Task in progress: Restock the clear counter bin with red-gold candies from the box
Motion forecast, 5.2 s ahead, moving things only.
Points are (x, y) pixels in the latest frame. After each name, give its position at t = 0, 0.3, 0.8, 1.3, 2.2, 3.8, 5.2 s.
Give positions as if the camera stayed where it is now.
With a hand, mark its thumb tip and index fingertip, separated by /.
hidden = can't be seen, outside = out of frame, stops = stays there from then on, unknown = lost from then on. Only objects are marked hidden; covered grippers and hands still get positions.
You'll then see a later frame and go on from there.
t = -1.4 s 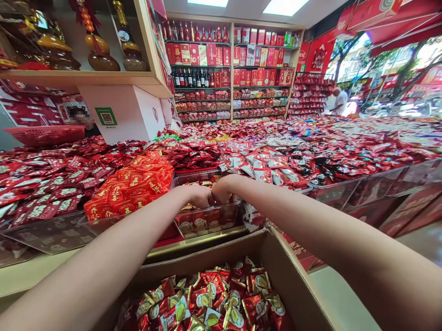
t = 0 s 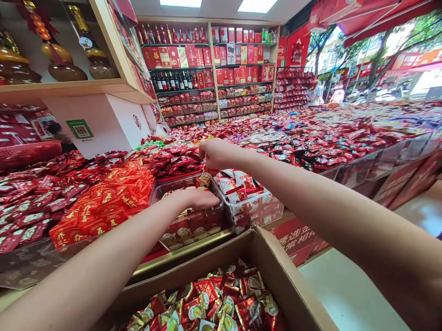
left hand: (222, 207)/(215, 211) (227, 206)/(215, 215) (226, 212)/(217, 216) (224, 208)/(219, 211) (199, 212)/(204, 213) (196, 216)/(191, 216) (193, 217)/(192, 218)
right hand: (211, 162)/(202, 160) (206, 174)/(199, 173) (205, 194)/(200, 198) (206, 196)/(203, 201) (207, 215)/(206, 212) (210, 231)/(208, 222) (209, 228)/(210, 217)

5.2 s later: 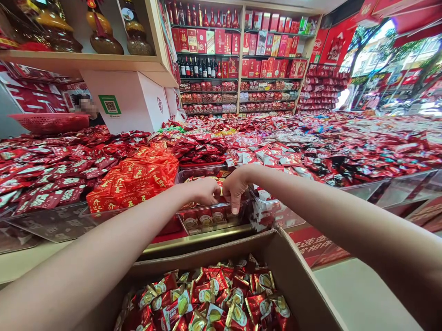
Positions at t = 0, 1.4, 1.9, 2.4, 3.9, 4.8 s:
left hand: (216, 204)/(215, 205) (220, 209)/(219, 212) (218, 208)/(218, 210) (220, 207)/(223, 208) (224, 200)/(226, 203) (225, 204)/(230, 209)
right hand: (237, 218)/(234, 208) (229, 206)/(225, 199) (234, 202)/(230, 202) (233, 198)/(227, 196) (240, 189)/(234, 192) (234, 196)/(233, 198)

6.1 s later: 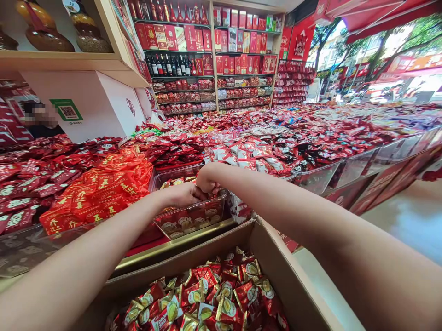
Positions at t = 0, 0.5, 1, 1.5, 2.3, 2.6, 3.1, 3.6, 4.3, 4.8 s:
left hand: (201, 205)/(206, 209) (209, 205)/(215, 197) (195, 203)/(196, 202) (187, 209)/(193, 209) (192, 208)/(198, 200) (192, 208)/(194, 208) (193, 209)/(196, 211) (195, 204)/(191, 209) (197, 207)/(192, 208) (197, 209)/(194, 210)

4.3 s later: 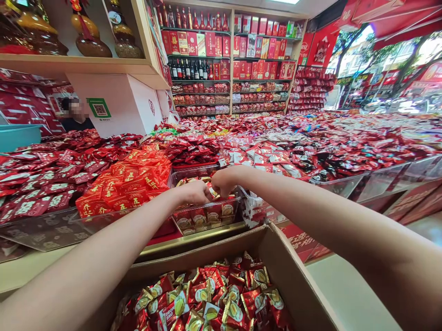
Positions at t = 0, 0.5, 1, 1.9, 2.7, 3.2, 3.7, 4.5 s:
right hand: (226, 196)/(223, 196) (225, 198)/(224, 199) (229, 198)/(223, 201) (227, 206)/(222, 208) (224, 200)/(221, 200) stops

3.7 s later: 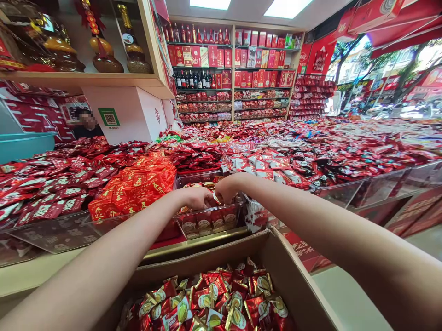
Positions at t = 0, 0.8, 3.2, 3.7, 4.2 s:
left hand: (211, 214)/(214, 212) (216, 213)/(211, 213) (220, 203)/(212, 208) (182, 309)/(180, 316) (175, 308)/(185, 299)
right hand: (229, 203)/(226, 204) (228, 205)/(227, 203) (231, 201)/(223, 203) (226, 307)/(218, 298) (219, 307)/(220, 303)

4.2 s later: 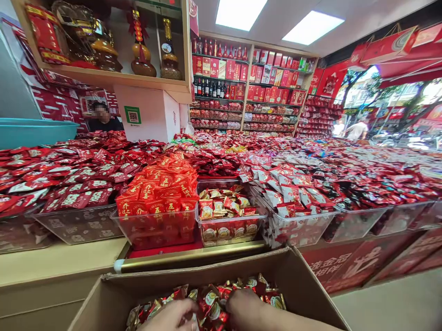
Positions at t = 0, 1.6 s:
left hand: (195, 317)/(202, 308) (202, 282)/(210, 281)
right hand: (235, 322)/(234, 318) (216, 285)/(219, 284)

